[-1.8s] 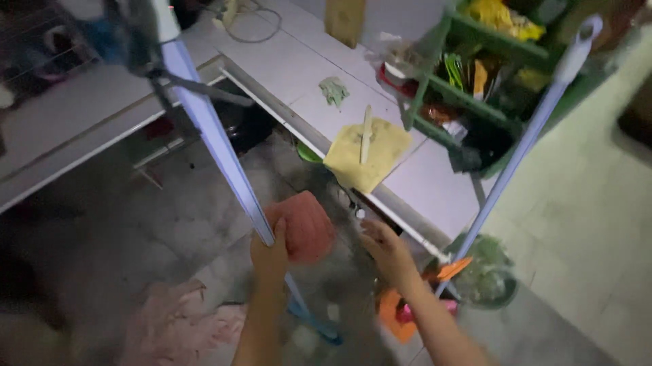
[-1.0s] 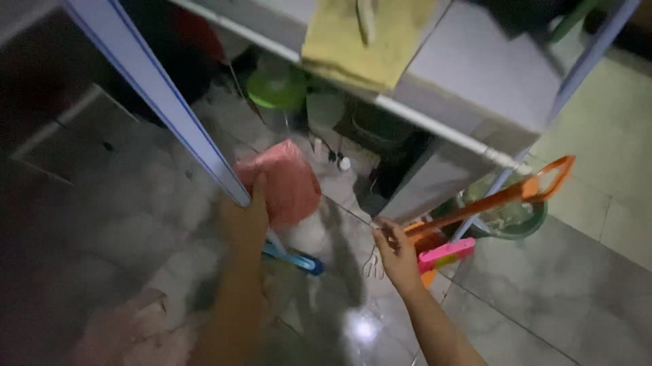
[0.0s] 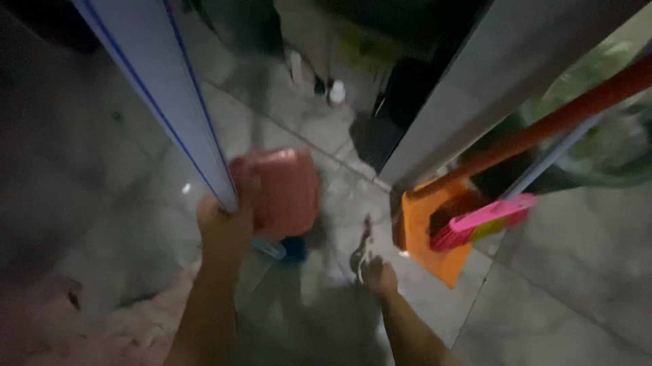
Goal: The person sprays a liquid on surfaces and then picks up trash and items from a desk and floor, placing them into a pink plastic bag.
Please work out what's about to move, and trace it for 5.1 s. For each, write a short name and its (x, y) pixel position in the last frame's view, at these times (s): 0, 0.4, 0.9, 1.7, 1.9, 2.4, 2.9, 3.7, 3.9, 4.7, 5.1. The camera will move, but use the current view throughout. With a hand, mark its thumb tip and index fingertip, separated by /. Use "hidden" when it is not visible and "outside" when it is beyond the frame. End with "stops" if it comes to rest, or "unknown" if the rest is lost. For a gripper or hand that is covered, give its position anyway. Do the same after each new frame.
lavender-handled broom with blue head and black strap: (183, 117) outside hidden hidden hidden hidden hidden hidden hidden outside outside
pink plastic bag: (281, 193) (234, 28) hidden hidden hidden hidden hidden hidden hidden outside outside
white-handled scissors: (364, 252) (562, 122) hidden hidden hidden hidden hidden hidden hidden hidden hidden
left hand: (253, 181)/(250, 204) outside/(163, 44) unknown
right hand: (362, 264)/(370, 269) (416, 225)/(432, 197) outside unknown

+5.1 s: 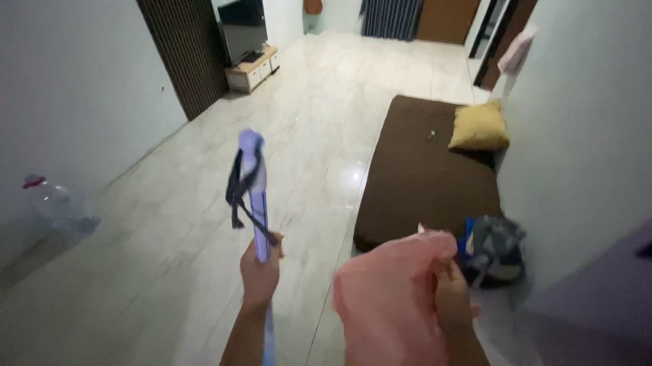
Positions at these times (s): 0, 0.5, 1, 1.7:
lavender-handled broom with blue head and black strap: (261, 232) (265, 149) (292, 86) (324, 37)
pink plastic bag: (392, 300) (356, 169) (329, 101) (338, 49)
left hand: (276, 243)/(280, 240) (281, 146)/(278, 154) (300, 90)/(301, 94) (332, 41)/(329, 43)
right hand: (440, 257)/(428, 256) (392, 145)/(389, 157) (360, 82)/(348, 90) (349, 44)/(348, 43)

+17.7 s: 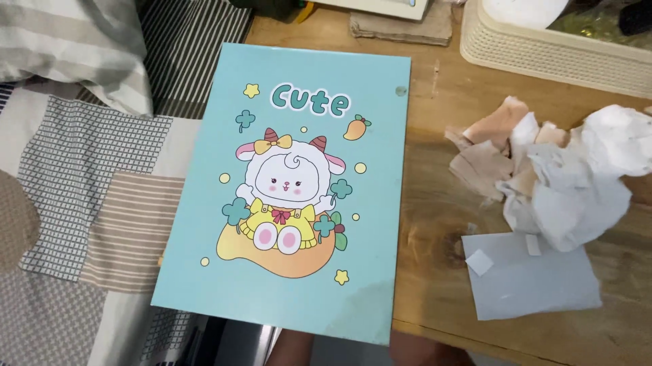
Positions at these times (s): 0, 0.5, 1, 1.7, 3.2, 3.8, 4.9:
pink plastic bag: hidden hidden (420, 332) (382, 335) (364, 344) (355, 299) (344, 275)
left hand: (339, 264)/(333, 251) (309, 297)/(309, 288) (297, 314)/(300, 301) (260, 323)/(264, 308) (283, 334)/(287, 328) (315, 301)/(323, 278) (320, 329)/(328, 301)

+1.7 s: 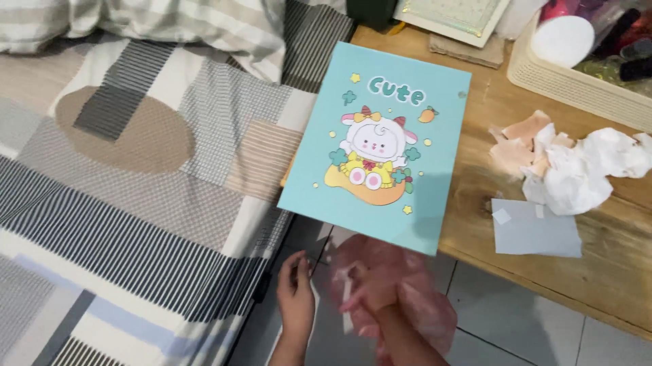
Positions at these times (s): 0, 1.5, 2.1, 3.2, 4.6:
pink plastic bag: (392, 295) (377, 299) (380, 256) (372, 238) (419, 233)
left hand: (302, 260)/(304, 251) (303, 287)/(306, 284) (348, 252)/(355, 237) (351, 271)/(361, 250) (390, 227)/(369, 198)
right hand: (354, 274)/(344, 266) (388, 287)/(387, 282) (401, 240)/(404, 238) (420, 206)/(419, 203) (485, 151)/(513, 142)

